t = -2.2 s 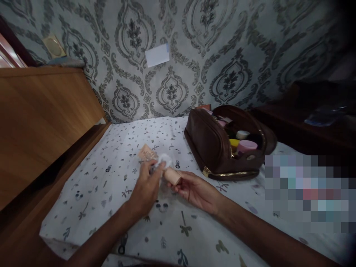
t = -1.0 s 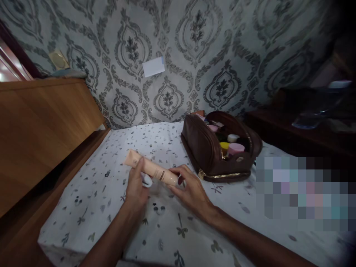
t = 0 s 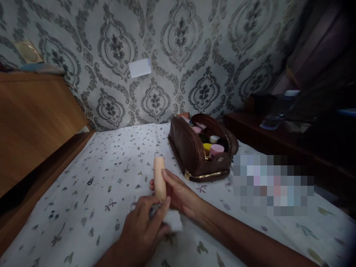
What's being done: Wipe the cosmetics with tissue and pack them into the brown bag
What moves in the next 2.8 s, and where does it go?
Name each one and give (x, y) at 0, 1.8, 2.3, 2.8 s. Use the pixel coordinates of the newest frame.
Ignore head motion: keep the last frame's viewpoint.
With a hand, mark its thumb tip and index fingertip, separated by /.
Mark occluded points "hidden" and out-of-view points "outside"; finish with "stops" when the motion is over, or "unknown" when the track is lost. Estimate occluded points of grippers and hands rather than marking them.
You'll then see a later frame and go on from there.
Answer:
peach cosmetic tube: (160, 182) (181, 188) (157, 173) (143, 176)
right hand: (162, 169)/(157, 172) (180, 174)/(178, 162) (182, 166)/(182, 158) (159, 190)/(157, 181)

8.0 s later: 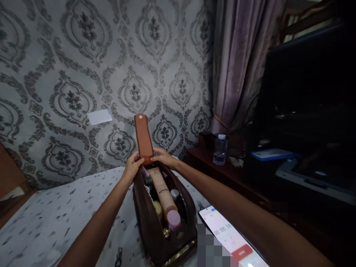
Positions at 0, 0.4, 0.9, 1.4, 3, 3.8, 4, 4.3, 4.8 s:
brown leather cosmetic bag: (164, 215) (164, 215) (164, 214) (167, 221) (162, 214) (156, 209) (157, 209) (157, 210) (157, 207)
left hand: (146, 158)/(144, 153) (149, 157)/(148, 154) (149, 170)/(155, 159) (151, 195)/(161, 176) unknown
right hand: (149, 160)/(146, 153) (149, 153)/(147, 154) (155, 167)/(152, 163) (172, 178)/(162, 172) (165, 218)/(174, 193) (165, 222)/(173, 195) (169, 223)/(174, 195) (170, 219)/(177, 194) (163, 223)/(175, 192)

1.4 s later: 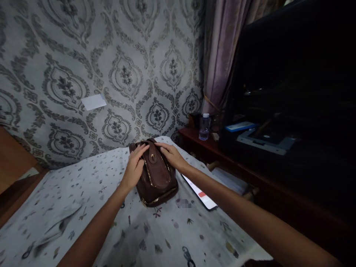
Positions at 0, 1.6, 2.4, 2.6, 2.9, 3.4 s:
brown leather cosmetic bag: (155, 175) (151, 169) (149, 171) (150, 171) (149, 172) (149, 169)
right hand: (159, 148)/(152, 144) (153, 172)/(159, 156) (153, 175)/(159, 157) (156, 175)/(160, 157) (157, 173)/(162, 156) (152, 175)/(161, 156)

